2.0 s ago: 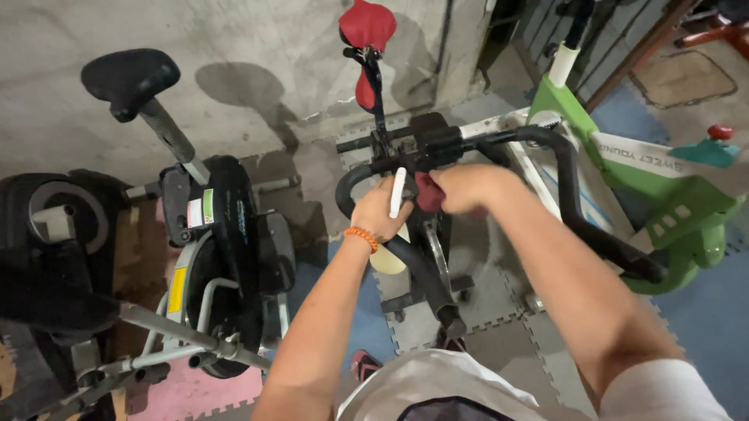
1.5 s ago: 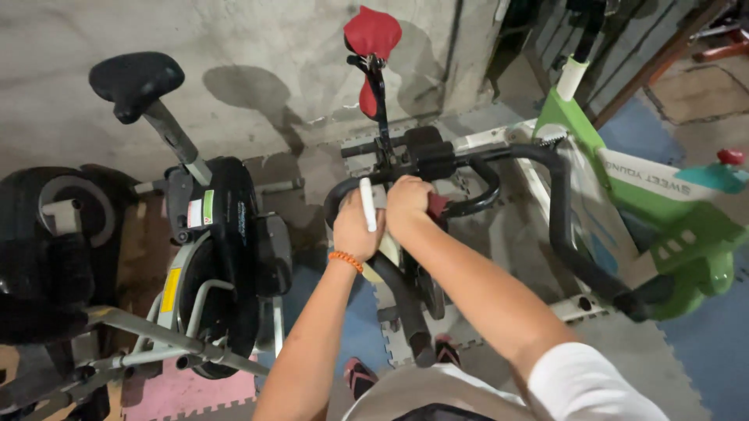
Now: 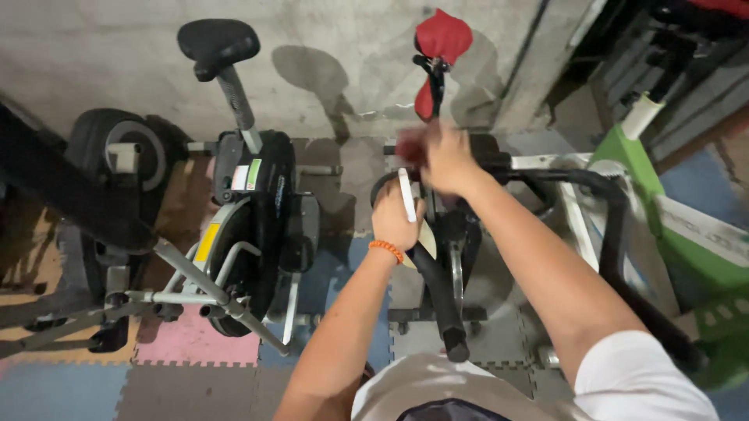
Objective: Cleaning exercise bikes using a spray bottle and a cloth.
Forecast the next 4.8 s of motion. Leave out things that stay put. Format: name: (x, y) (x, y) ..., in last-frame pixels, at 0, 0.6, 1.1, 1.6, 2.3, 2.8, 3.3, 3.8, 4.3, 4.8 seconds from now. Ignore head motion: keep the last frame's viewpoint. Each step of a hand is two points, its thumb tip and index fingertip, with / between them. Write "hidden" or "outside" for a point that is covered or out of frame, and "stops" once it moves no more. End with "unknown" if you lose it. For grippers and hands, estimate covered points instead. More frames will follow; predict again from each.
maroon cleaning cloth: (413, 146) (402, 174) (404, 175) (398, 172) (469, 115) (443, 146) (441, 160) (435, 172) (468, 207) (493, 198)
right hand: (416, 166)/(423, 131) (413, 199)/(416, 190) (407, 196)/(411, 190) (418, 188)/(417, 173) (473, 144)/(468, 124) (437, 169)/(441, 164) (452, 181)/(453, 170) (451, 188)/(448, 185) (483, 245)/(482, 196) (453, 188)/(460, 191)

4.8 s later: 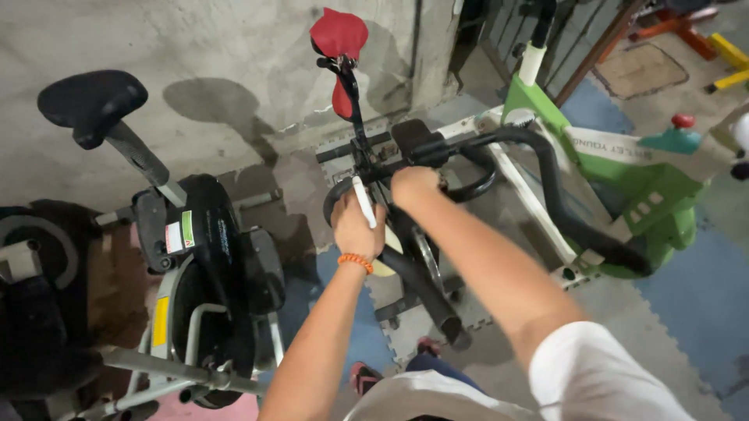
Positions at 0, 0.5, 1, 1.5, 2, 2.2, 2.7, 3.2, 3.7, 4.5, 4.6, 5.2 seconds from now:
spray bottle with white trigger: (371, 220) (368, 221) (369, 218) (314, 163) (306, 255) (312, 256) (337, 259) (338, 258) (335, 261) (368, 258) (373, 257) (384, 270)
maroon cleaning cloth: (440, 184) (410, 181) (408, 193) (401, 203) (318, 208) (332, 187) (312, 189) (319, 205) (327, 221) (316, 200) (311, 198) (381, 240)
left hand: (382, 207)/(362, 191) (375, 208)/(359, 196) (377, 205)/(363, 186) (328, 148)/(304, 113) (308, 237)/(283, 221) (310, 229)/(280, 224) (347, 229)/(316, 233) (348, 226)/(319, 231) (346, 234)/(311, 233) (388, 228)/(338, 238) (398, 234)/(343, 241) (406, 233)/(351, 252)
right hand: (401, 186)/(408, 186) (388, 176)/(395, 166) (408, 218)/(399, 214) (426, 212)/(402, 193) (324, 245)/(312, 237) (316, 218)/(306, 213) (322, 173)/(311, 165) (324, 222)/(306, 216) (327, 221)/(325, 223) (322, 190)/(311, 191) (323, 190)/(307, 189) (402, 259)/(353, 242)

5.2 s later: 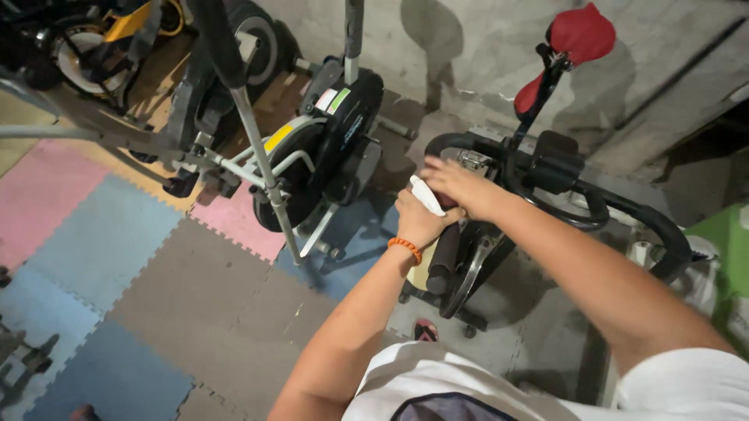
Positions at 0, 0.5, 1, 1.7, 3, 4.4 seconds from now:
spray bottle with white trigger: (426, 220) (425, 221) (426, 220) (396, 235) (383, 265) (408, 242)
maroon cleaning cloth: (446, 199) (440, 194) (435, 160) (459, 212) (423, 260) (449, 252)
left hand: (468, 207)/(417, 188) (461, 213)/(412, 185) (461, 211)/(416, 186) (428, 226)/(399, 193) (403, 265)/(419, 235) (439, 242)/(463, 208)
right hand: (446, 223)/(425, 184) (432, 180)/(420, 181) (458, 176)/(440, 166) (471, 210)/(438, 202) (425, 246)/(417, 250) (452, 214)/(463, 230)

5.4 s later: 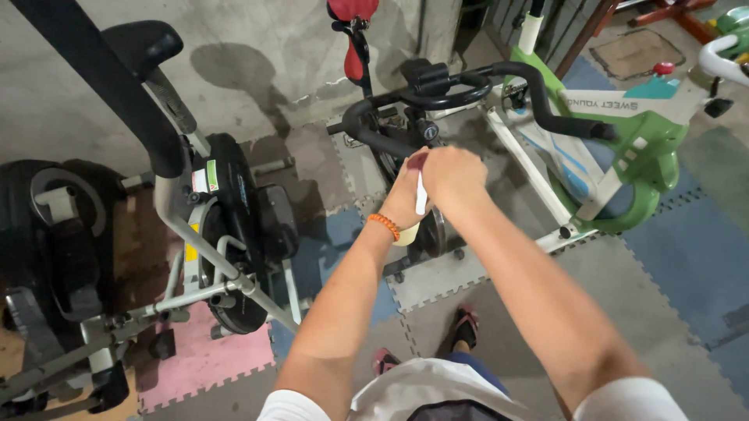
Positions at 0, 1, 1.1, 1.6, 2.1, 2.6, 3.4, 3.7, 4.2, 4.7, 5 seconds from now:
spray bottle with white trigger: (415, 206) (422, 202) (425, 206) (449, 226) (434, 250) (422, 239) (416, 201) stops
maroon cleaning cloth: (418, 161) (460, 160) (480, 196) (517, 228) (479, 231) (439, 199) (422, 143) (434, 146) (433, 180) (433, 169) (441, 209)
left hand: (439, 197)/(433, 152) (437, 198)/(438, 156) (438, 197)/(440, 160) (463, 204)/(441, 182) (436, 239)/(416, 219) (427, 221)/(419, 218) (425, 189)/(425, 180) (424, 190)/(424, 178) (428, 189)/(404, 167) (429, 193)/(415, 171) (428, 192)/(417, 170)
right hand: (434, 160)/(442, 171) (447, 160)/(456, 163) (473, 163)/(460, 166) (505, 221)/(502, 222) (472, 225)/(471, 216) (440, 185)/(440, 188) (418, 142)/(427, 134) (437, 140)/(434, 133) (431, 186)/(428, 168) (435, 161)/(435, 151) (440, 202)/(440, 193)

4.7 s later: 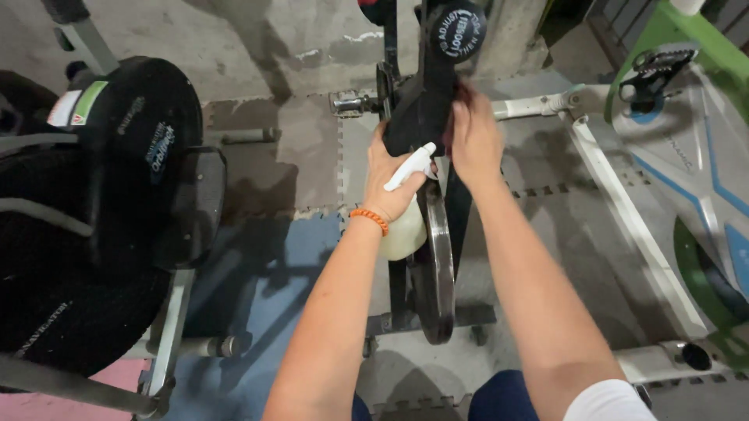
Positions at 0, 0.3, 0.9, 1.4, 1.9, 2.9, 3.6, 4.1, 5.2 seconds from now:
spray bottle with white trigger: (405, 203) (405, 203) (406, 203) (405, 203) (395, 283) (391, 277) (390, 279) (432, 306) (432, 291)
maroon cleaning cloth: (452, 126) (463, 229) (465, 110) (463, 251) (459, 182) (455, 292) (472, 172) (428, 218) (401, 128)
left hand: (431, 176)/(405, 122) (429, 174)/(410, 119) (421, 176)/(434, 160) (422, 177)/(436, 161) (407, 266)/(405, 244) (408, 265)/(414, 249) (406, 265)/(404, 244) (466, 311)/(432, 280) (467, 285)/(430, 247)
right hand: (456, 102)/(463, 84) (461, 212)/(465, 196) (458, 109)/(470, 82) (461, 241)/(459, 221) (452, 176)/(463, 159) (459, 270)/(435, 269) (480, 175)/(477, 158) (438, 257)/(425, 218) (407, 162)/(397, 121)

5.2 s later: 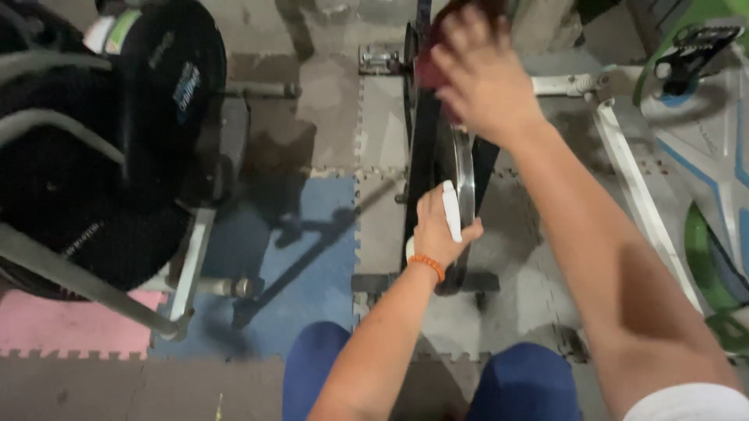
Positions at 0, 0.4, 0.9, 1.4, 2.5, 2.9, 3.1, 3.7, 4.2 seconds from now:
spray bottle with white trigger: (442, 226) (440, 224) (440, 226) (424, 227) (531, 163) (568, 91) (552, 87) (561, 63) (565, 68)
maroon cleaning cloth: (442, 56) (414, 110) (418, 106) (433, 153) (456, 117) (433, 134) (426, 150) (433, 136) (477, 110)
left hand: (477, 223)/(447, 185) (476, 226)/(445, 183) (477, 227)/(444, 187) (447, 205)/(441, 185) (460, 149)/(463, 131) (417, 154)/(427, 138) (412, 166)/(420, 151) (416, 154)/(424, 130) (433, 103)/(465, 46)
right hand: (442, 93)/(440, 48) (399, 153)/(406, 138) (417, 100)/(415, 88) (432, 152)/(429, 142) (528, 131)/(535, 132) (558, 51)/(578, 61) (547, 58)/(555, 68) (559, 40)/(562, 40) (566, 46)/(565, 53)

